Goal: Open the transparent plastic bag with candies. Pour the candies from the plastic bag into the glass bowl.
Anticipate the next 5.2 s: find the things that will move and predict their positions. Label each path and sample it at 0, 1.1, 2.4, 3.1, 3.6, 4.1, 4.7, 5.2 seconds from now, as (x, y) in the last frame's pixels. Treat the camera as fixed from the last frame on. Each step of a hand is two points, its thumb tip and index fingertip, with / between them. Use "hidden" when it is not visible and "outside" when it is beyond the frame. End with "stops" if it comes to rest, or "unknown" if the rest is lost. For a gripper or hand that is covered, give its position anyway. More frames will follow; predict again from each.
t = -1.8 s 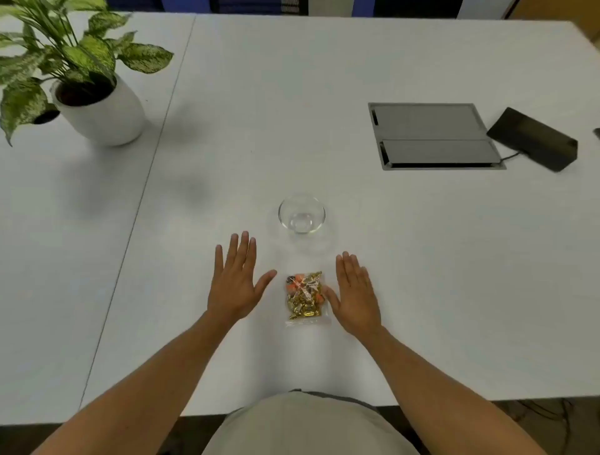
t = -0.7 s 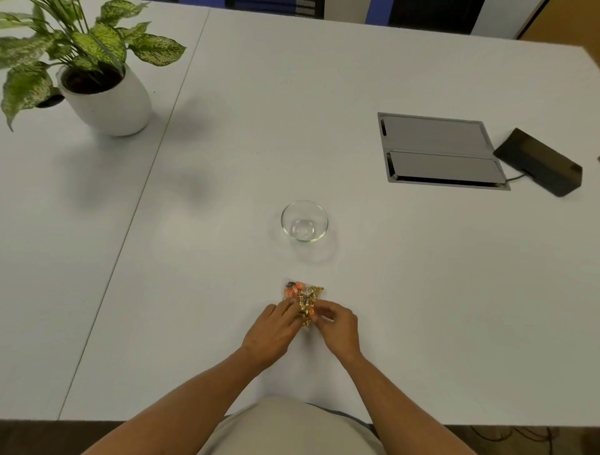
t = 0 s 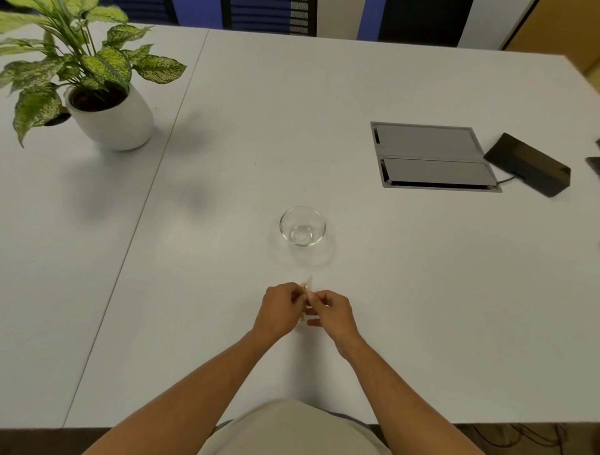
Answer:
transparent plastic bag: (306, 298) (299, 302) (334, 283) (346, 246) (333, 232) (314, 227) (322, 222) (321, 248)
gold and orange wrapped candies: (305, 292) (299, 293) (334, 281) (350, 252) (339, 232) (303, 238) stops
small glass bowl: (303, 227) (303, 227) (303, 227) (303, 227) (304, 232) (305, 241) stops
left hand: (303, 294)/(304, 298) (294, 300)/(294, 307) (320, 265)/(316, 271) (289, 231)/(274, 223) (284, 242)/(284, 228) (287, 247)/(289, 235) (291, 235)/(280, 230) (295, 242)/(297, 243)
right hand: (310, 294)/(305, 301) (306, 299)/(306, 307) (331, 285)/(315, 276) (364, 254)/(357, 251) (351, 229)/(351, 228) (327, 221)/(323, 217) (341, 218)/(341, 213) (342, 243)/(341, 240)

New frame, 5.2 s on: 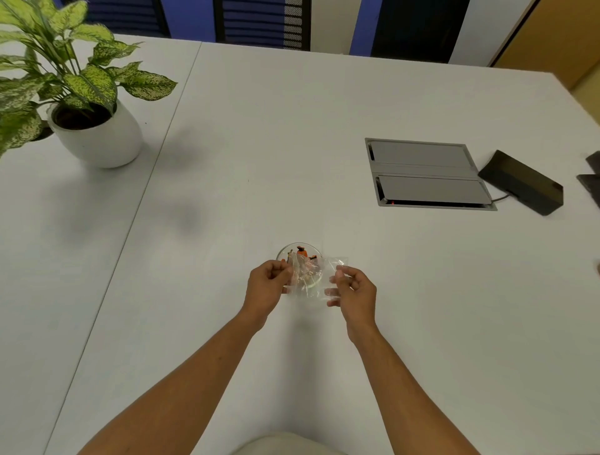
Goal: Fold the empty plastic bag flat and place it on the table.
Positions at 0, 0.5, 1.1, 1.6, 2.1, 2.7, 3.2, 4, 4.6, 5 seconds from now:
transparent plastic bag: (317, 278) (314, 292) (321, 299) (317, 283) (311, 282) (305, 299) (312, 320) (304, 316) (302, 325) (302, 324)
left hand: (289, 270)/(292, 271) (289, 277)/(291, 264) (284, 289)/(295, 288) (296, 290)/(291, 257) (294, 292)/(285, 251) (284, 292)/(306, 260) (293, 301)/(316, 265) (289, 291)/(281, 277) (304, 296)/(297, 278) (296, 294)/(284, 278)
right hand: (338, 272)/(337, 268) (331, 293)/(332, 284) (346, 283)/(342, 287) (336, 300)/(339, 289) (338, 303)/(338, 292) (343, 296)/(351, 281) (317, 286)/(315, 287) (324, 292)/(322, 291) (311, 296)/(311, 296) (305, 297)/(306, 292)

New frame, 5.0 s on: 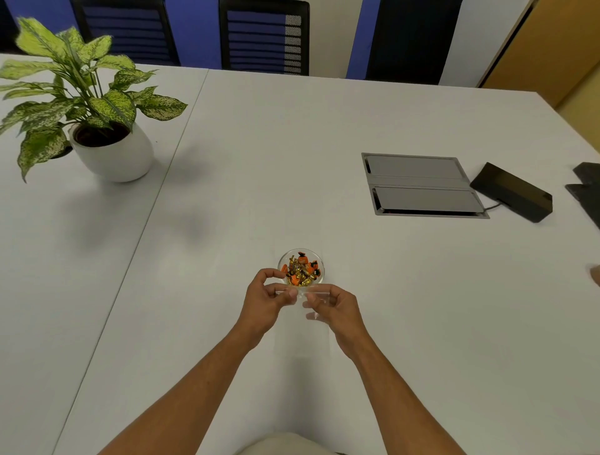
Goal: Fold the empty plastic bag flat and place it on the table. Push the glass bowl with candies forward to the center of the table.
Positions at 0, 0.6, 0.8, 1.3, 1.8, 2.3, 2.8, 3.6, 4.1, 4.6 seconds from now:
transparent plastic bag: (303, 321) (304, 319) (304, 320) (305, 318) (306, 317) (297, 321) (298, 342) (296, 362) (301, 363) (301, 363)
left hand: (298, 292)/(286, 278) (303, 296)/(292, 276) (305, 296)/(291, 277) (301, 295)/(291, 276) (301, 294)/(292, 277) (301, 298)/(292, 278) (298, 317)/(287, 303) (285, 335)/(283, 330) (276, 306)/(275, 299) (284, 266)/(281, 262)
right hand: (306, 295)/(307, 291) (306, 293)/(304, 292) (305, 295)/(304, 294) (316, 288)/(312, 288) (317, 289)/(313, 288) (310, 299)/(305, 299) (306, 319)/(306, 320) (312, 337)/(311, 337) (321, 318)/(327, 310) (319, 271)/(318, 259)

